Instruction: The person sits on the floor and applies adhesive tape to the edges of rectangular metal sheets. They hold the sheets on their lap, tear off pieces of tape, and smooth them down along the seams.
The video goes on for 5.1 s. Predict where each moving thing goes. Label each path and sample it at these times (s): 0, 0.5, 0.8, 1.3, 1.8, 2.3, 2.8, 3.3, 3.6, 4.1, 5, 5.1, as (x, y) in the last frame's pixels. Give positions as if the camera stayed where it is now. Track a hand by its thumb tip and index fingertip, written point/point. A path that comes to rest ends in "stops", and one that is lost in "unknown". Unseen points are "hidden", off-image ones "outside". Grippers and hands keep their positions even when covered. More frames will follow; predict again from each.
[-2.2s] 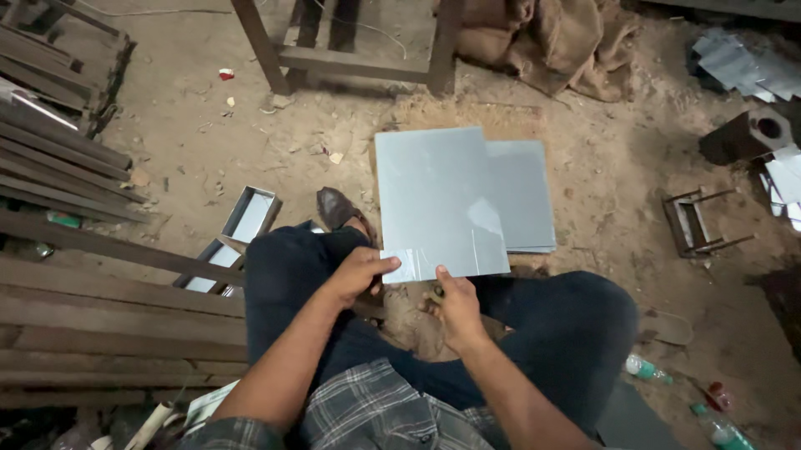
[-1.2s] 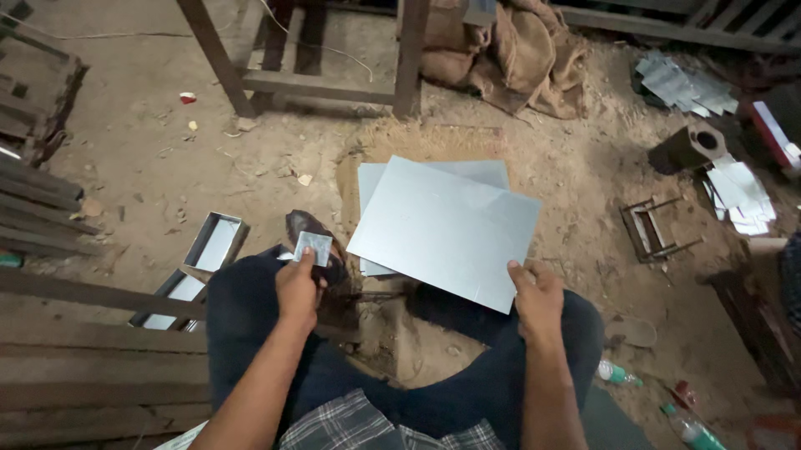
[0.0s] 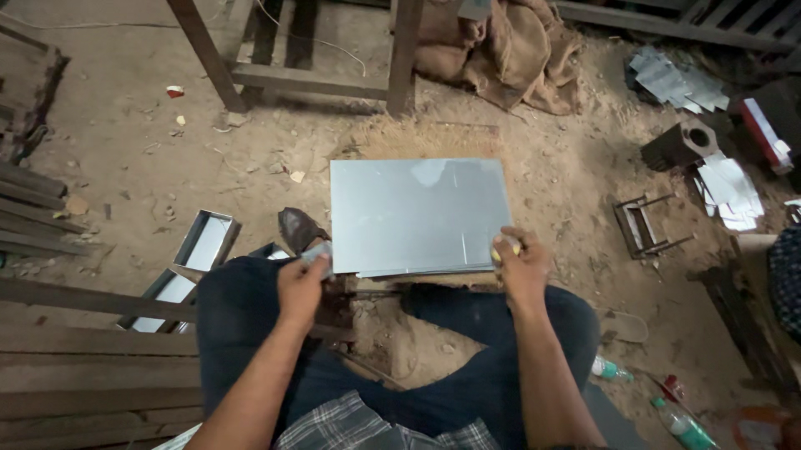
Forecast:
small square metal piece: (318, 256) (338, 260) (344, 259) (341, 260) (340, 258) (339, 258) (342, 263) stops
small yellowish tape roll: (503, 250) (498, 243) (495, 243) (499, 238) (509, 229) (502, 229) stops
left hand: (324, 255)/(329, 267) (344, 257)/(330, 264) (343, 253)/(335, 255) (327, 252)/(328, 258) (329, 254)/(331, 267) (333, 256)/(332, 270) (336, 257)/(332, 273) (328, 257)/(323, 260) (332, 256)/(330, 259) (334, 256)/(330, 257) (352, 277)/(333, 260) (352, 277)/(331, 258)

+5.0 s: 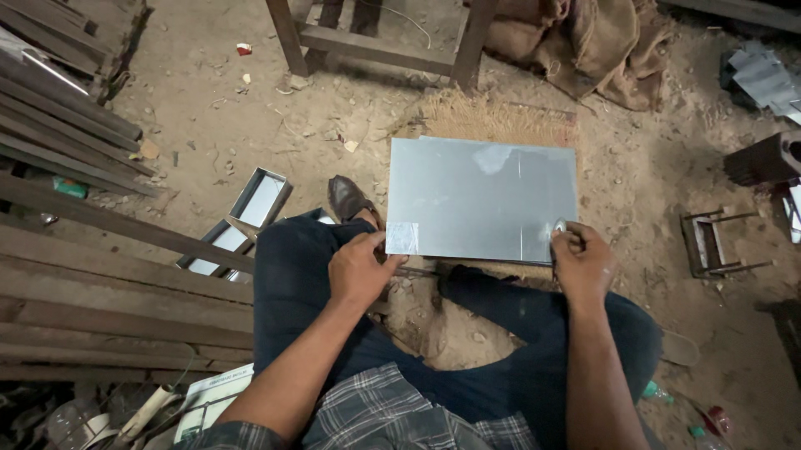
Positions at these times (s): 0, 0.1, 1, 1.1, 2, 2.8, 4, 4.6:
left hand: (404, 257)/(388, 237) (405, 257)/(386, 235) (391, 254)/(384, 249) (390, 255)/(385, 251) (392, 259)/(382, 242) (401, 256)/(385, 228) (387, 254)/(383, 241) (404, 231)/(399, 232)

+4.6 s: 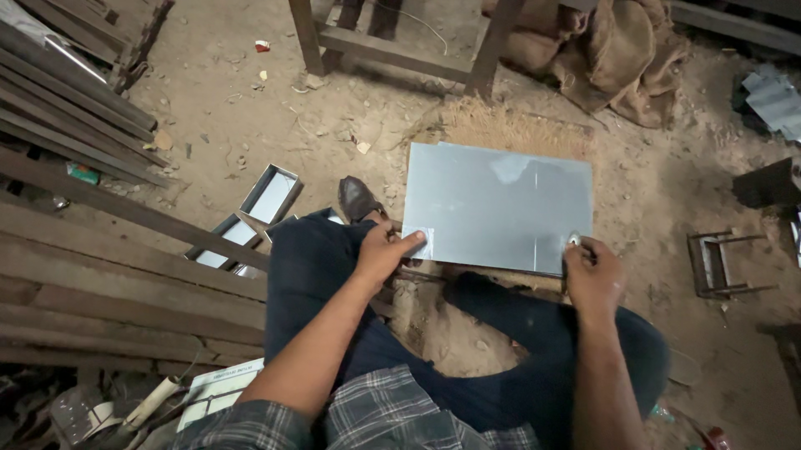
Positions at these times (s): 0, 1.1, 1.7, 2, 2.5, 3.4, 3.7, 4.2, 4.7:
small yellowish tape roll: (576, 244) (444, 235) (434, 239) (439, 251) (441, 250) (442, 266) (439, 241) (440, 234) (439, 234)
right hand: (571, 246)/(580, 239) (441, 239)/(452, 221) (430, 238)/(434, 220) (432, 254)/(436, 232) (435, 250)/(440, 231) (438, 269)/(442, 249) (434, 241)/(439, 223) (434, 228)/(440, 214) (435, 226)/(438, 216)

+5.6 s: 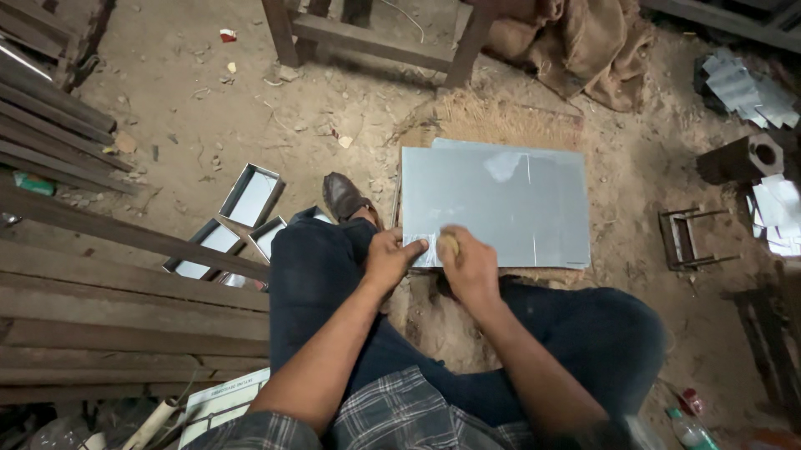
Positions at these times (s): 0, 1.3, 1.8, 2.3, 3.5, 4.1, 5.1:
small yellowish tape roll: (448, 247) (410, 222) (405, 229) (407, 229) (430, 226) (432, 225) (418, 225)
right hand: (443, 242)/(446, 228) (412, 223)/(413, 219) (413, 233)/(410, 227) (413, 232)/(412, 227) (432, 231)/(427, 227) (430, 231)/(427, 227) (419, 232)/(415, 227)

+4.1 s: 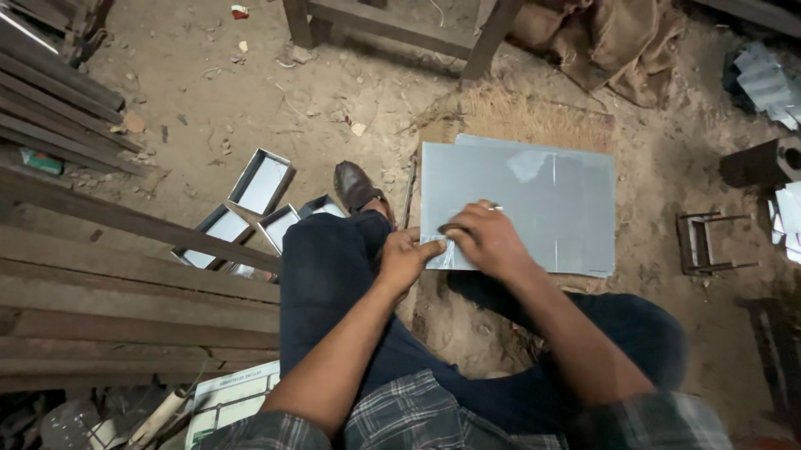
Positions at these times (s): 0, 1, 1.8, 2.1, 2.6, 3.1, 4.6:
large rectangular metal sheet: (517, 209) (517, 209) (517, 209) (517, 209) (527, 212) (502, 211) (499, 202)
small square metal piece: (437, 251) (439, 255) (436, 250) (436, 248) (437, 250) (461, 312) (423, 254)
small yellowish tape roll: (449, 229) (435, 229) (469, 229) (464, 297) (482, 300) (524, 282) (538, 307)
left hand: (441, 246)/(444, 238) (442, 243)/(442, 242) (441, 242)/(443, 238) (441, 241)/(443, 234) (437, 244)/(438, 241) (462, 314)/(456, 319) (426, 253)/(423, 262)
right hand: (448, 235)/(444, 231) (436, 236)/(432, 231) (461, 233)/(474, 215) (458, 300)/(464, 281) (482, 294)/(481, 276) (534, 277)/(528, 257) (545, 290)/(546, 276)

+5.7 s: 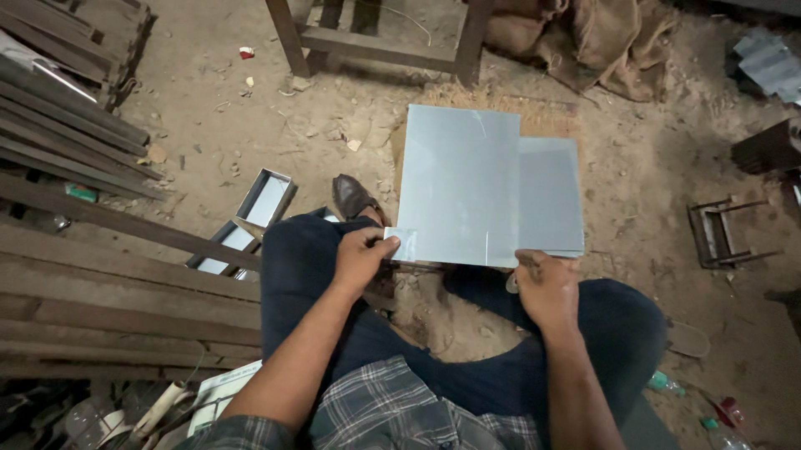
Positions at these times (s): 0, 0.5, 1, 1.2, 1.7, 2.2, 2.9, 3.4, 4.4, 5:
small yellowish tape roll: (513, 284) (512, 283) (508, 282) (509, 282) (507, 281) (505, 282) (507, 282) (509, 281) (450, 250) (430, 232)
left hand: (394, 241)/(393, 238) (401, 241)/(395, 236) (402, 241)/(394, 234) (409, 267)/(391, 242) (410, 260)/(395, 243) (406, 260)/(392, 251) (403, 261)/(394, 255) (395, 264)/(389, 262) (415, 241)/(402, 252) (415, 242)/(407, 244)
right hand: (522, 267)/(522, 253) (521, 269)/(518, 253) (516, 270)/(513, 253) (516, 269)/(514, 252) (514, 269)/(509, 253) (515, 269)/(508, 253) (515, 270)/(509, 253) (518, 268)/(511, 252) (446, 258)/(454, 238) (428, 231)/(434, 213)

